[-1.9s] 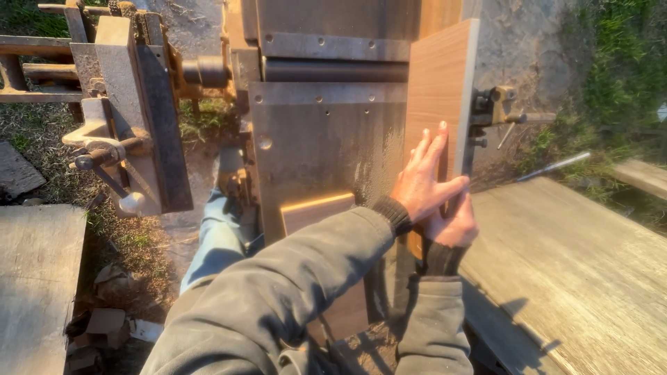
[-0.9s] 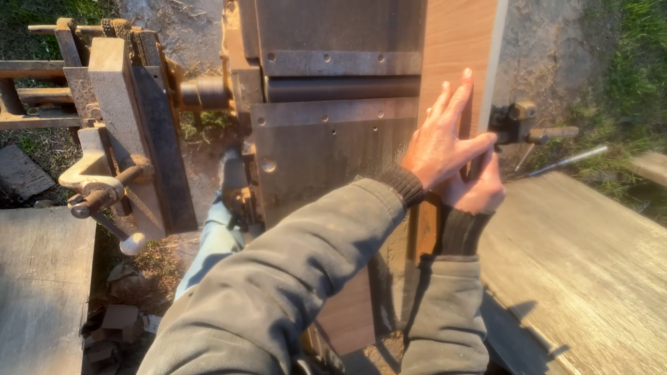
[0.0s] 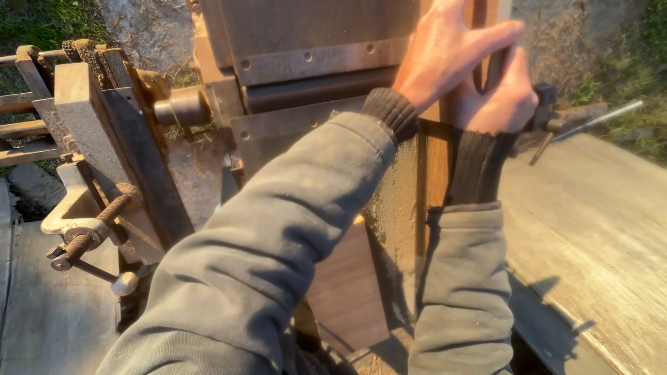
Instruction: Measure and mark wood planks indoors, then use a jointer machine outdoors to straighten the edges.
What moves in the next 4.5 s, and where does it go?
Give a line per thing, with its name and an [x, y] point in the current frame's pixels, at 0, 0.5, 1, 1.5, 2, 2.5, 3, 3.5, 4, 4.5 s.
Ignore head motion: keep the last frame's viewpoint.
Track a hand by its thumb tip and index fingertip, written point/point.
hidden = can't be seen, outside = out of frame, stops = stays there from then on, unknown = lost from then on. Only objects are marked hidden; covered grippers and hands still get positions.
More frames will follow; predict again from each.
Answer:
short brown wooden board: [469, 26] [480, 7] outside outside [536, 367] [463, 240] [451, 219] [452, 187] [453, 173] [457, 139]
left hand: [514, 31]/outside outside outside outside [508, 324]/[504, 305] [496, 315]/[457, 235] [488, 271]/[445, 202] [491, 238]/[446, 166] [492, 230]/[449, 158] [498, 189]/[452, 115]
right hand: [464, 47]/[489, 45] outside outside outside/[506, 11] outside [457, 299]/[482, 304] [443, 298]/[482, 288] [443, 273]/[475, 257] [440, 280]/[469, 248] [440, 247]/[476, 216]

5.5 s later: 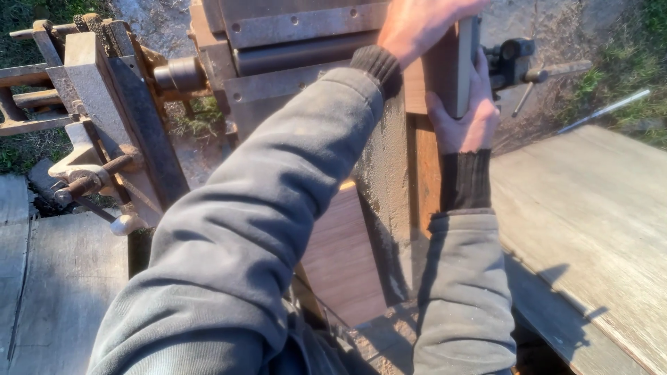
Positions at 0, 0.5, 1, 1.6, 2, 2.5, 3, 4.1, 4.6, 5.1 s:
short brown wooden board: [443, 47] [441, 24] [442, 11] [443, 0] outside [412, 40] [438, 303] [398, 367] [343, 280] [348, 281]
short brown wooden board: [339, 255] [339, 255] [339, 255] [339, 255] [339, 255] [339, 255] [339, 255] [358, 256] [334, 283] [437, 222]
right hand: [430, 93]/[464, 54] [428, 55]/[463, 11] [433, 35]/outside [435, 22]/outside outside [338, 245]/[399, 165] [433, 361]/[432, 340] outside [362, 305]/[386, 294] [435, 317]/[465, 319]

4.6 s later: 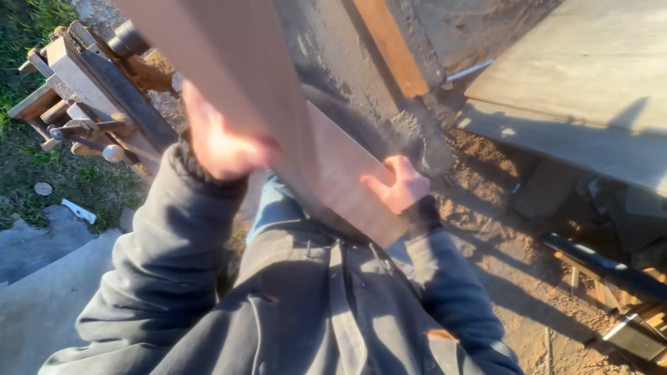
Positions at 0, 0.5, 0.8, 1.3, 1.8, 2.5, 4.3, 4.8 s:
short brown wooden board: [229, 73] [366, 31] outside outside outside outside outside outside
left hand: [284, 164]/[288, 60] outside outside [408, 9]/outside outside outside unknown
right hand: [366, 183]/[388, 167] [412, 135]/[440, 118] [411, 94]/[431, 89] [394, 74]/[400, 36] [376, 51]/[391, 8] outside outside outside

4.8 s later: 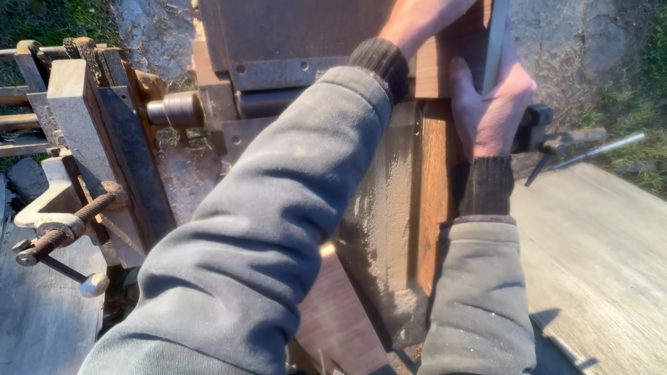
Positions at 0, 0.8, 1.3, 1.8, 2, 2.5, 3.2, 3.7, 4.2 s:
short brown wooden board: [459, 40] outside outside [497, 340] [449, 282] [452, 242] [455, 215] [450, 196] [458, 161]
right hand: [462, 58]/[489, 28] [532, 53]/[518, 74] outside outside [440, 358]/[456, 357] [440, 330]/[469, 324] [439, 311]/[465, 287] [438, 295]/[465, 270] [441, 264]/[472, 237]

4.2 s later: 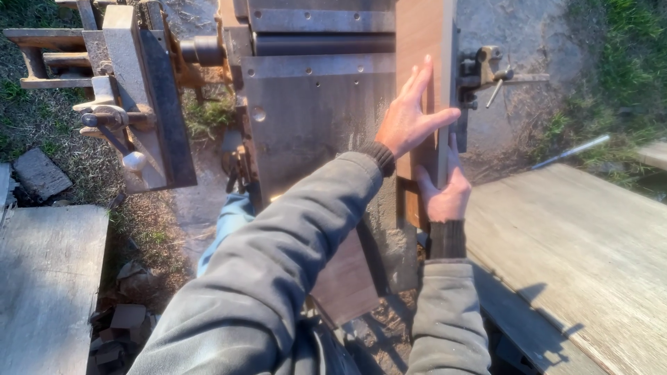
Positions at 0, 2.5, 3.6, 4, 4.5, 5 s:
short brown wooden board: [425, 75] outside [433, 130] [428, 136] [430, 114] [429, 101]
left hand: [459, 114]/[424, 55] outside [474, 197]/[437, 137] [465, 184]/[425, 124] [463, 166]/[428, 106] [463, 153]/[426, 94]
right hand: [418, 171]/[442, 145] outside [439, 199]/[453, 194] [424, 221]/[445, 203] [422, 199]/[446, 179] [419, 184]/[452, 161]

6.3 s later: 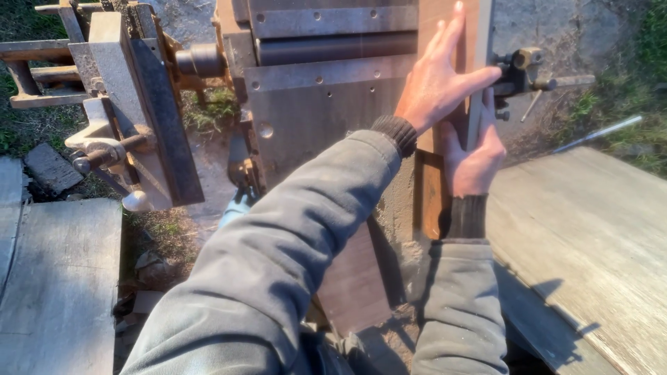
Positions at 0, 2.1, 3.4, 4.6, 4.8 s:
short brown wooden board: [454, 47] outside [520, 310] [456, 155] [454, 145]
left hand: [496, 73]/[453, 3] outside [489, 368]/[514, 300] [490, 229]/[450, 159] [489, 218]/[449, 149]
right hand: [446, 122]/[477, 95] outside [514, 341]/[508, 285] [469, 220]/[478, 222] [464, 217]/[479, 218]

